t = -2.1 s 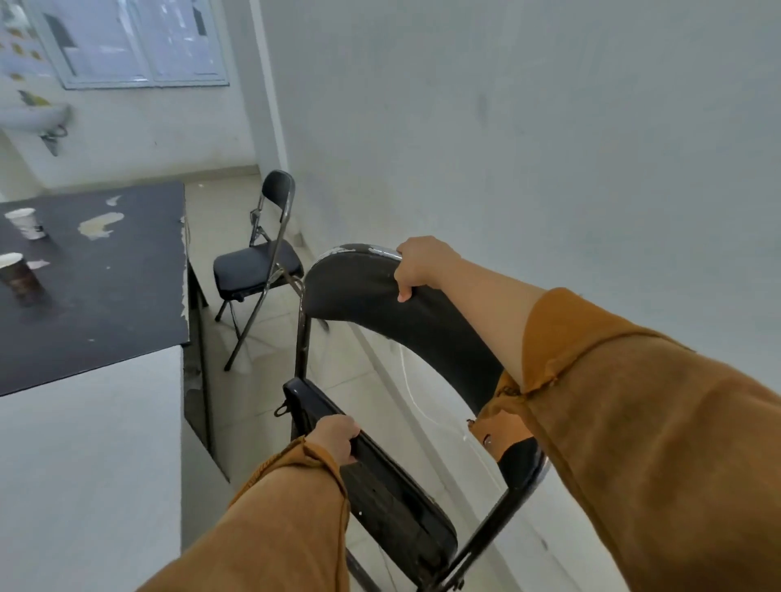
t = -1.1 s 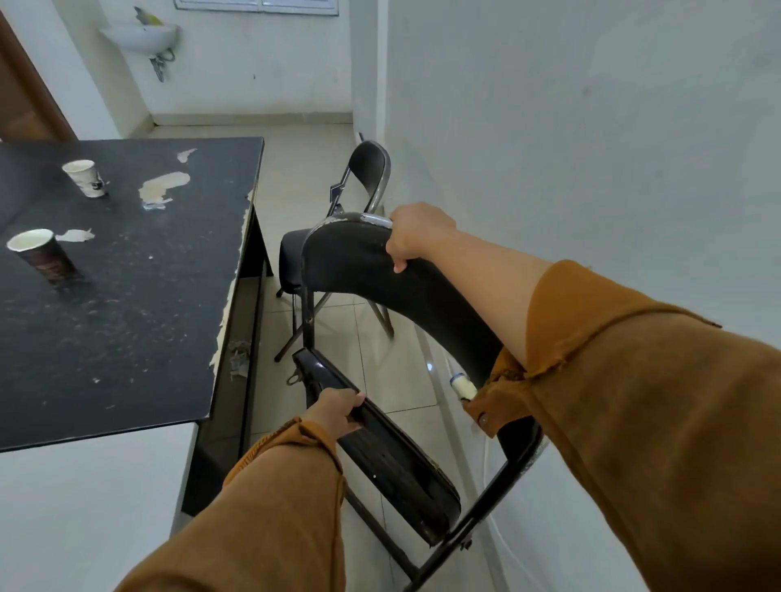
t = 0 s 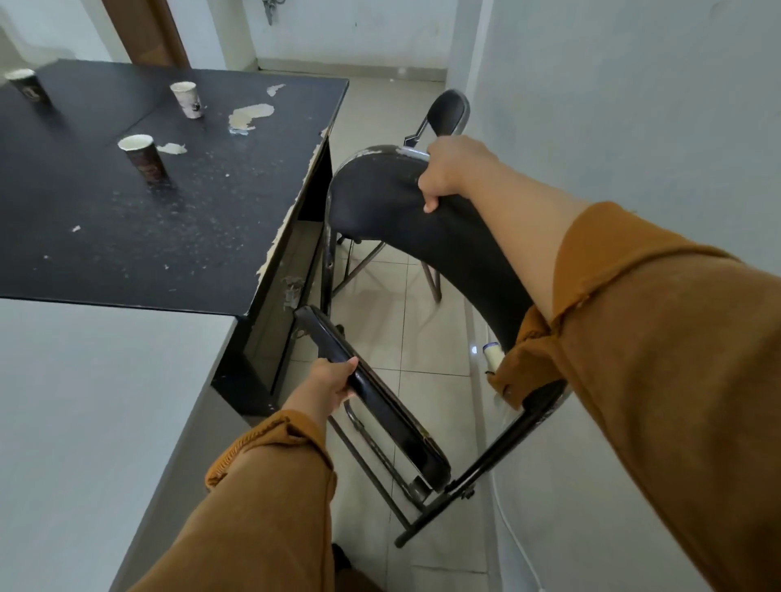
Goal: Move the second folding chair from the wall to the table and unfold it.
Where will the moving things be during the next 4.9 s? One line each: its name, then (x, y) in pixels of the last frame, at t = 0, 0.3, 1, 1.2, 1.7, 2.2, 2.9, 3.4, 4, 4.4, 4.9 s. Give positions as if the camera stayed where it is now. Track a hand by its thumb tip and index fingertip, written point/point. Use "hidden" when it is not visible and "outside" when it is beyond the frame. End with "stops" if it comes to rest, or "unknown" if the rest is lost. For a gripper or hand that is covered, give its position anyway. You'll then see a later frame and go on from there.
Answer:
black folding chair with worn dark frame: (393, 385) (377, 411) (357, 433) (362, 429) (347, 445) (353, 442) (358, 441) (357, 432) (355, 429) stops
left hand: (359, 362)/(351, 363) (314, 437)/(310, 431) (281, 457)/(282, 457) (274, 453)/(275, 458) (261, 489)/(232, 469) (271, 462)/(230, 469) (294, 461)/(245, 458) (280, 447)/(244, 432) (339, 494)/(320, 482) (339, 525)/(332, 470) (329, 520)/(330, 470)
right hand: (422, 207)/(431, 172) (402, 224)/(410, 181) (418, 240)/(426, 198) (431, 241)/(441, 202) (323, 400)/(316, 358) (316, 496)/(324, 461) (388, 530)/(356, 481) (390, 523)/(353, 480) (351, 534)/(341, 473) (337, 520)/(350, 459) (338, 521)/(356, 467)

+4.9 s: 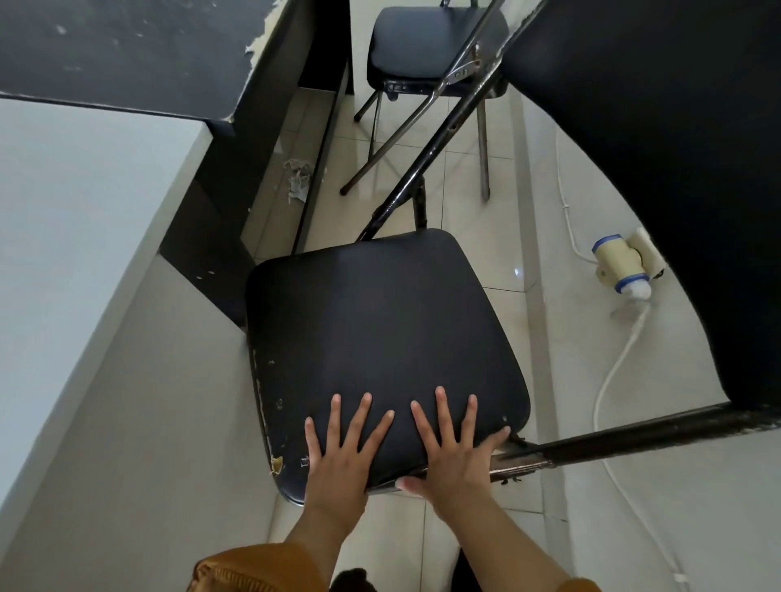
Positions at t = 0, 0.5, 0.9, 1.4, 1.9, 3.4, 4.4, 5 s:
black folding chair with worn dark frame: (412, 342) (404, 344) (404, 358) (454, 336) (464, 327) (518, 284) (462, 288) (466, 288)
left hand: (377, 469)/(381, 406) (361, 388)/(340, 361) (338, 376)/(267, 335) (387, 324)/(351, 280) (410, 314)/(389, 277) outside outside outside
right hand: (392, 474)/(416, 401) (431, 356)/(454, 314) (464, 313)/(482, 337) (515, 309)/(527, 336) (501, 304)/(538, 285) outside outside outside

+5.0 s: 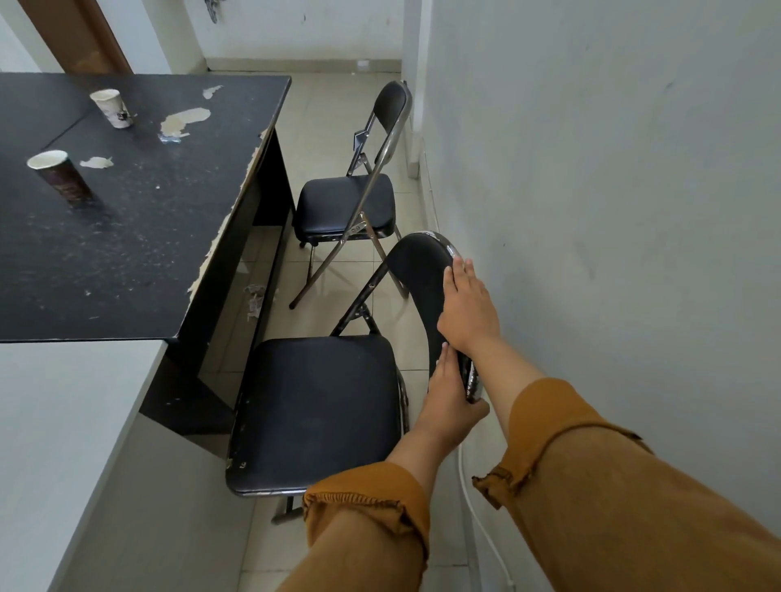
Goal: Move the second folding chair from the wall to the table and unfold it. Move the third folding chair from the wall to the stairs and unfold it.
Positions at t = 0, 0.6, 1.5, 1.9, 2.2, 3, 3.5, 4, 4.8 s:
black folding chair with worn dark frame: (348, 391) (334, 443) hidden hidden hidden hidden hidden hidden hidden
left hand: (491, 396)/(456, 331) (343, 450)/(327, 381) outside unknown
right hand: (448, 304)/(451, 258) (425, 407)/(457, 359) unknown

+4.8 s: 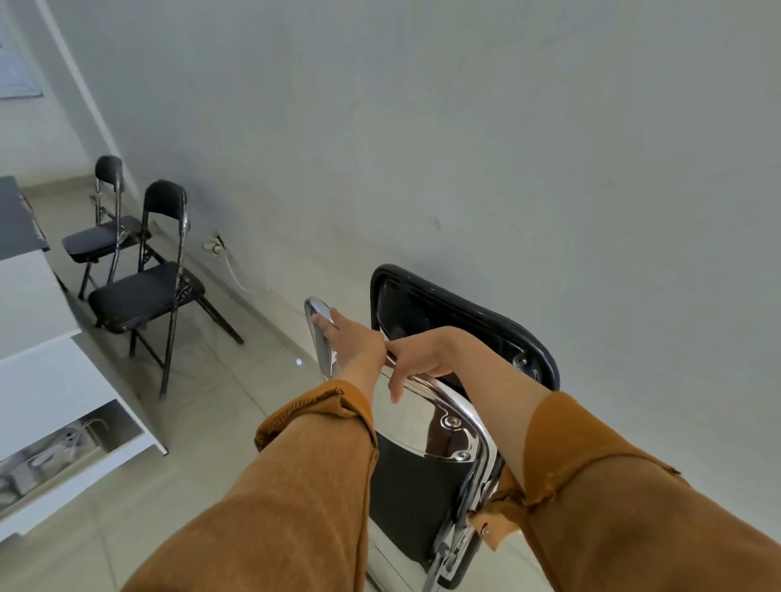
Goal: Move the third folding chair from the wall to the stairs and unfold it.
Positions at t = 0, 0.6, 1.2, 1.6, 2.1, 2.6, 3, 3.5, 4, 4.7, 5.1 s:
chrome folding chair with black padding: (409, 470) (408, 466) (378, 459) (360, 475) (352, 478) (334, 506) (286, 561) outside outside outside hidden
left hand: (363, 338)/(325, 307) (355, 341)/(309, 314) (318, 369)/(273, 337) (269, 411)/(218, 375) (254, 412)/(206, 390) (219, 447)/(166, 441) (65, 581)/(7, 569) outside unknown
right hand: (395, 399)/(373, 360) (383, 354)/(365, 354) (382, 395)/(380, 359) (379, 423)/(369, 380) (380, 421)/(375, 373) (347, 449)/(355, 415) (273, 500)/(283, 478) outside outside unknown

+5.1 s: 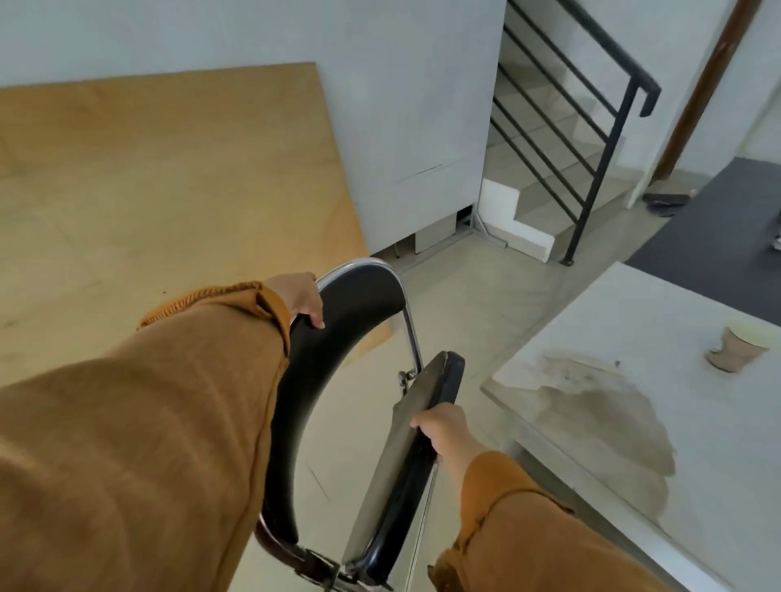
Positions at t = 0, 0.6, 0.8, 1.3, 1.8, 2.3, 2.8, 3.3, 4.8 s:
chrome folding chair with black padding: (388, 452) (391, 293) (415, 265) (472, 218) (501, 190) (524, 179) (515, 178) (512, 181) (519, 208)
left hand: (320, 326)/(311, 290) (378, 207)/(378, 202) (415, 183)/(411, 171) (463, 152)/(463, 143) (513, 132)/(522, 125) (536, 127)/(540, 121) (523, 128)/(526, 119) (516, 139)/(518, 121) (500, 193)/(499, 192)
right hand: (414, 423)/(433, 421) (421, 287)/(431, 289) (441, 267)/(450, 270) (494, 217)/(500, 223) (522, 198)/(527, 205) (543, 187)/(550, 196) (530, 197)/(555, 193) (520, 211)/(546, 200) (497, 238)/(504, 226)

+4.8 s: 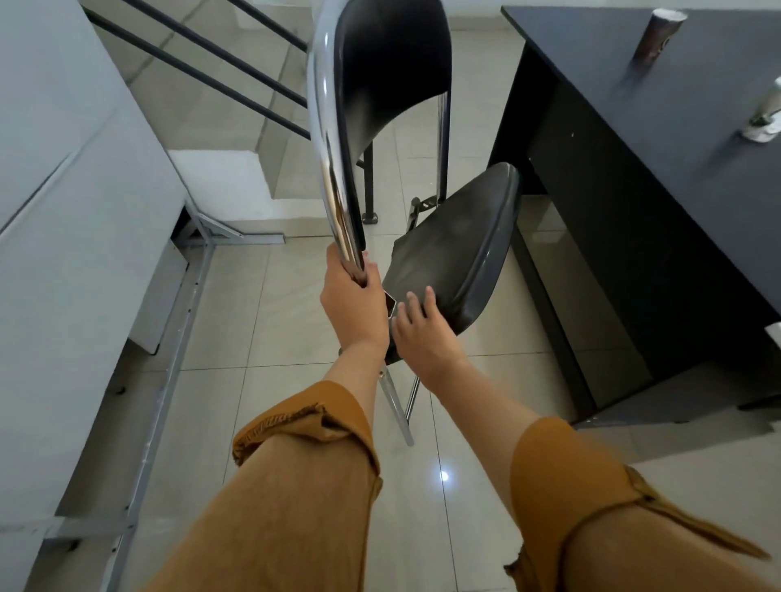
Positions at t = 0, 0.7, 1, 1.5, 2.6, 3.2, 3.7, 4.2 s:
chrome folding chair with black padding: (427, 262) (409, 285) (420, 298) (459, 320) (452, 340) (425, 342) stops
left hand: (365, 255)/(356, 248) (328, 262)/(314, 241) (344, 276)/(331, 257) (394, 302)/(380, 284) (378, 326)/(383, 328) (354, 344)/(355, 343) (352, 342)/(353, 342) (354, 351)/(356, 353)
right hand: (410, 350)/(396, 307) (398, 358)/(389, 317) (435, 389)/(402, 340) (470, 402)/(429, 358) (465, 408)/(425, 373) (458, 412)/(416, 383) (460, 411)/(415, 386) (464, 412)/(418, 391)

